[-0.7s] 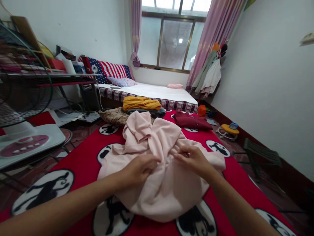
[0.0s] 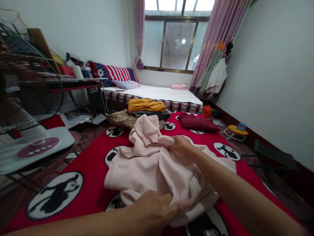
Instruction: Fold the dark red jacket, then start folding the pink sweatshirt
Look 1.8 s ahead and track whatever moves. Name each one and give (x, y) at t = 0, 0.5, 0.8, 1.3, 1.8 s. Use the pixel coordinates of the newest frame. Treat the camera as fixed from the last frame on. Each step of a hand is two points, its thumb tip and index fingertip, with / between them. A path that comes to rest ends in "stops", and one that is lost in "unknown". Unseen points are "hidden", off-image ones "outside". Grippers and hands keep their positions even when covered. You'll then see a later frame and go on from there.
pink sweatshirt: (164, 169) (188, 155) (189, 160) (189, 165) (184, 160)
left hand: (162, 228)/(189, 203) (150, 120)/(156, 115) (174, 160)/(185, 146) (186, 149)/(194, 130) outside
right hand: (169, 147)/(172, 143) (224, 147)/(227, 146) (212, 160)/(213, 148) (193, 138)/(191, 133) (173, 140)/(173, 141)

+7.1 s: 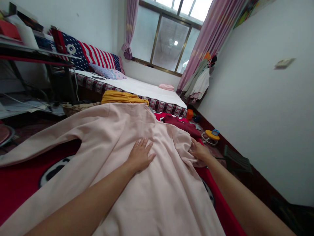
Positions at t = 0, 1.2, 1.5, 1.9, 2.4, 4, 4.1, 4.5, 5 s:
pink sweatshirt: hidden (140, 165) (143, 163) (142, 163) (140, 175) (134, 177) (135, 190) (147, 198) (149, 189)

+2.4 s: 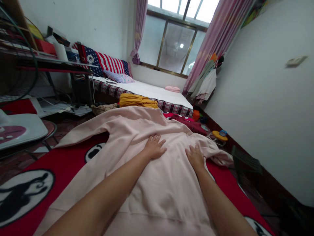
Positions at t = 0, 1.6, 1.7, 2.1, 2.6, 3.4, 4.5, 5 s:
pink sweatshirt: (152, 164) (146, 166) (150, 171) (160, 177) (160, 173) (171, 169) (168, 162) (166, 163)
right hand: (187, 148)/(189, 145) (188, 148)/(189, 146) (188, 147)/(187, 144) (175, 155)/(172, 153) (167, 148)/(162, 142) (178, 140)/(176, 133) (166, 126)/(166, 121) (166, 111)/(166, 114)

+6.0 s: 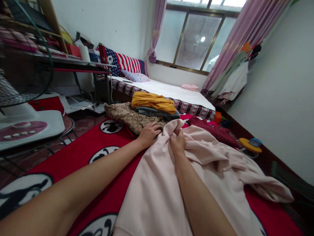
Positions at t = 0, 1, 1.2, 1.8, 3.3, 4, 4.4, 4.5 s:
left hand: (157, 136)/(163, 134) (164, 123)/(168, 121) (165, 121)/(168, 120) (159, 124)/(162, 120) (165, 141)/(169, 136) (176, 155)/(180, 156) (174, 144)/(177, 139) (170, 137)/(172, 130)
right hand: (171, 135)/(175, 130) (180, 133)/(185, 130) (180, 134)/(185, 131) (167, 133)/(170, 127) (193, 133)/(195, 131) (186, 136)/(195, 130) (189, 130)/(188, 129) (189, 127)/(186, 123)

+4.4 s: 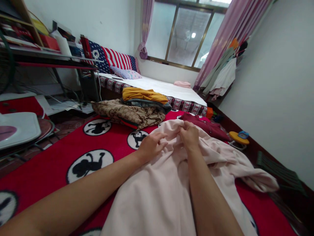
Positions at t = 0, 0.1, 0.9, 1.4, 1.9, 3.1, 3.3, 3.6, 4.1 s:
left hand: (166, 143)/(169, 137) (161, 136)/(163, 128) (161, 129)/(159, 114) (152, 118)/(151, 113) (156, 124)/(156, 113) (147, 129)/(140, 132) (151, 133)/(145, 137) (157, 131)/(154, 122) (155, 140)/(169, 132)
right hand: (181, 127)/(180, 126) (181, 124)/(178, 119) (166, 122)/(161, 120) (176, 128)/(175, 117) unknown

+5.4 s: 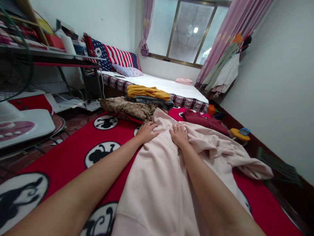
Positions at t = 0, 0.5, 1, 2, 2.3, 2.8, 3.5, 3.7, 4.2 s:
pink sweatshirt: (181, 167) (185, 187) (184, 194) (191, 199) (192, 188) (187, 176) (183, 168) (181, 167) (178, 163)
left hand: (159, 133)/(159, 126) (150, 145)/(151, 133) (105, 226)/(130, 206) outside (171, 204)/(177, 203) (165, 146)/(160, 135) (163, 145)/(160, 138) (161, 143)/(159, 141) (157, 137)/(155, 137)
right hand: (171, 130)/(174, 125) (177, 167)/(173, 154) (185, 155)/(181, 142) (184, 179)/(173, 176) (180, 188)/(167, 183) (221, 154)/(219, 148) (179, 132)/(174, 127) (171, 126)/(169, 118) (160, 112)/(160, 114)

